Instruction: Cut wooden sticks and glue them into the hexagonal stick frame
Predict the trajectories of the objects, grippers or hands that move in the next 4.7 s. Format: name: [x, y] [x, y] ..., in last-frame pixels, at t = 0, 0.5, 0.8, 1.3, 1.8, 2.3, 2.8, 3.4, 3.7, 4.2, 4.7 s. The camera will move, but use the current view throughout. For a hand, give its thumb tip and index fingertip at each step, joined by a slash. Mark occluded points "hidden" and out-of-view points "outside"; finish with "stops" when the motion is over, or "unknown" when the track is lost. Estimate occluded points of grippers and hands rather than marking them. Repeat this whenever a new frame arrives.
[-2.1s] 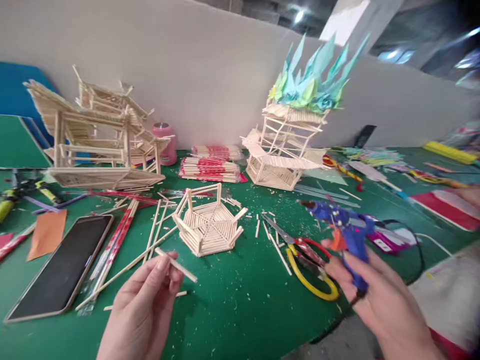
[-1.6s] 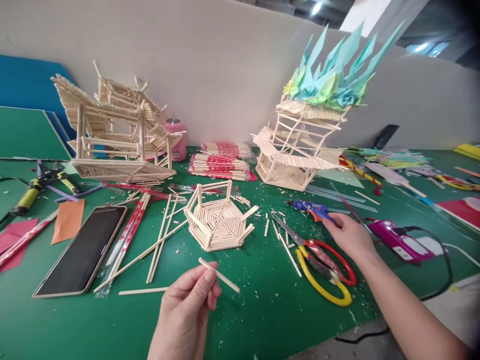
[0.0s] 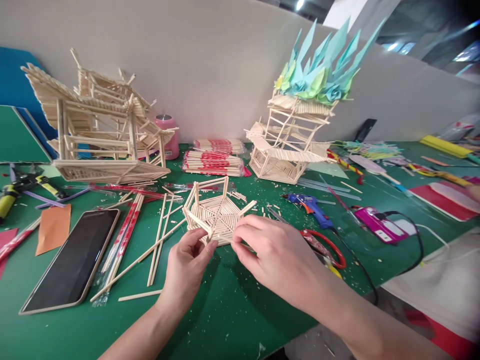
short wooden stick: [226, 240] [228, 212] [226, 202] [219, 198] [216, 200] [216, 198] [212, 194] [211, 194] [210, 194] [213, 202] hidden
hexagonal stick frame: [217, 215] [219, 208] [215, 210] [212, 213] [212, 213] [211, 213] [210, 215] [213, 219] [213, 219] [214, 222] [214, 229]
left hand: [218, 239]/[214, 230] [220, 215]/[219, 209] [217, 204]/[218, 207] [211, 201]/[212, 213] [212, 203]/[211, 213] [209, 201]/[209, 216] [205, 200]/[204, 211] [207, 201]/[203, 203] [205, 201]/[203, 207] [205, 211]/[205, 212] [213, 242]/[212, 237]
right hand: [238, 240]/[240, 251] [245, 211]/[246, 223] [240, 198]/[242, 208] [237, 194]/[236, 205] [232, 195]/[233, 205] [229, 192]/[232, 202] [225, 190]/[226, 198] [225, 189]/[225, 198] [224, 189]/[224, 199] [226, 197]/[226, 207] [226, 225]/[231, 235]

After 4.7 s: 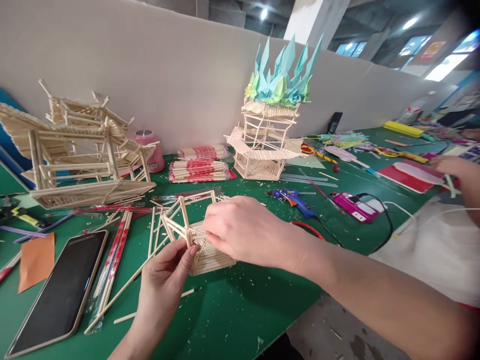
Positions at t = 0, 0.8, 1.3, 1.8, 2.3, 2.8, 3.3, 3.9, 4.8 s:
short wooden stick: hidden hidden hidden hidden [217, 259] [216, 259] [212, 260] [212, 235] [213, 194]
hexagonal stick frame: [201, 236] [207, 245] [212, 235] [215, 243] [210, 240] [209, 241] [206, 242] [209, 237] [204, 210]
left hand: [201, 249]/[200, 244] [186, 294]/[182, 297] [203, 262]/[203, 262] [202, 259]/[205, 269] [196, 257]/[203, 268] [195, 258]/[201, 270] [179, 275]/[173, 252] [192, 259]/[197, 267] [203, 203]/[205, 223]
right hand: [211, 230]/[216, 239] [220, 258]/[221, 269] [217, 256]/[218, 267] [245, 265]/[238, 232] [228, 263]/[227, 264] [227, 262]/[227, 265] [232, 269]/[232, 256] [230, 264]/[226, 264] [239, 213]/[232, 211]

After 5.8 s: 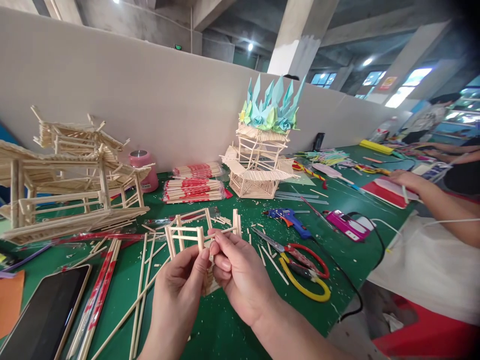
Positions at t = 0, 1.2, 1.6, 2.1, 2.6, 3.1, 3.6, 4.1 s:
short wooden stick: [218, 234] [220, 233] [219, 234] [219, 234] [219, 234] [205, 229] [200, 233] [209, 229]
left hand: [212, 251]/[218, 252] [211, 254]/[214, 254] [211, 253]/[214, 254] [212, 256]/[215, 255] [211, 254]/[212, 255] [195, 248]/[194, 254] [185, 251]/[185, 253] [204, 245]/[208, 234]
right hand: [217, 229]/[212, 233] [217, 228]/[212, 232] [218, 228]/[211, 232] [218, 229]/[213, 234] [217, 231]/[210, 235] [240, 229]/[235, 228] [216, 239]/[216, 249] [215, 237]/[218, 248]

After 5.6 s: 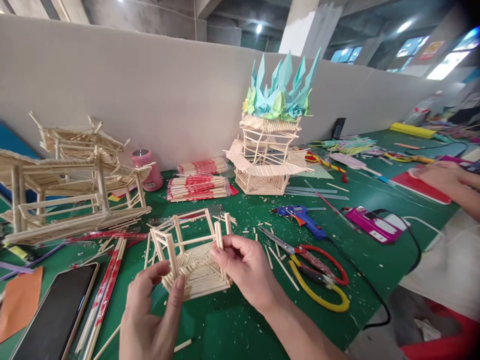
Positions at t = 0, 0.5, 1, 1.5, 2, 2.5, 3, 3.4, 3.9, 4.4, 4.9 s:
short wooden stick: [195, 240] [197, 240] [201, 241] [207, 242] [209, 235] [208, 239] [210, 242] stops
left hand: [178, 277]/[168, 267] [184, 272]/[188, 268] [184, 274]/[192, 273] [185, 273]/[193, 278] [192, 267]/[199, 283] [196, 269]/[203, 271] [197, 273]/[205, 279] [199, 273]/[203, 281] [199, 274]/[204, 273] [201, 275]/[204, 270] [202, 275]/[205, 276]
right hand: [210, 248]/[214, 259] [213, 249]/[216, 261] [214, 248]/[216, 262] [218, 257]/[219, 251] [236, 255]/[233, 251] [208, 244]/[203, 243] [202, 241]/[201, 241] [203, 241]/[202, 241] stops

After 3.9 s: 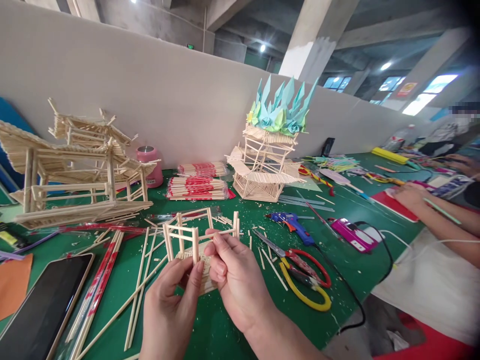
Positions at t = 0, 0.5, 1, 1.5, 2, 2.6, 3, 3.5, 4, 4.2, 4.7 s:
short wooden stick: [216, 235] [215, 235] [216, 235] [217, 231] [240, 229] [229, 233] [206, 242] [209, 268] [206, 280] stops
hexagonal stick frame: [203, 253] [202, 253] [202, 253] [204, 253] [222, 250] [215, 252] [199, 256] stops
longer wooden stick: [133, 357] [133, 357] [133, 357] [133, 357] [133, 357] [133, 357] [133, 357] [133, 357] [159, 348] [163, 345] [206, 338]
left hand: [204, 264]/[207, 265] [204, 266]/[206, 263] [205, 266]/[207, 268] [204, 258]/[209, 265] [223, 252]/[226, 268] [210, 257]/[212, 267] [188, 266]/[190, 267] [191, 284]/[196, 289] outside/[160, 341] outside/[157, 349] [195, 345]/[212, 336]
right hand: [214, 230]/[207, 233] [214, 232]/[209, 234] [215, 231]/[209, 236] [217, 238]/[210, 236] [264, 248]/[258, 243] [248, 241]/[243, 231] [223, 257]/[220, 253] [227, 275]/[227, 284] [245, 309]/[239, 303] [244, 324]/[236, 318] [231, 323]/[223, 319]

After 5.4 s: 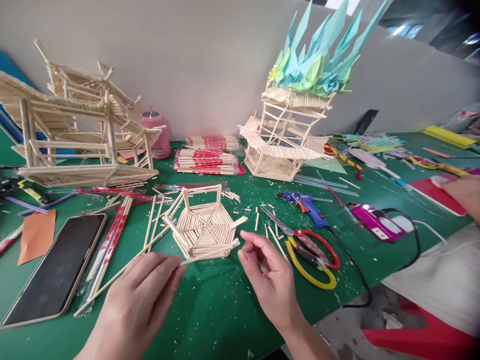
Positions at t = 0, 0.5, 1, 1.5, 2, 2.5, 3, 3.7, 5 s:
longer wooden stick: [191, 260] [196, 248] [198, 245] [199, 247] [199, 245] [202, 242] [202, 237] stops
left hand: [182, 273]/[186, 264] [183, 265]/[186, 260] [182, 263]/[186, 256] [183, 264]/[187, 257] [186, 259]/[190, 256] [187, 258]/[191, 250] [186, 255]/[195, 248] [183, 259]/[192, 248] [183, 260]/[191, 248]
right hand: [243, 252]/[239, 237] [237, 250]/[232, 236] [237, 249]/[232, 236] [237, 247]/[231, 236] [235, 245]/[228, 236] stops

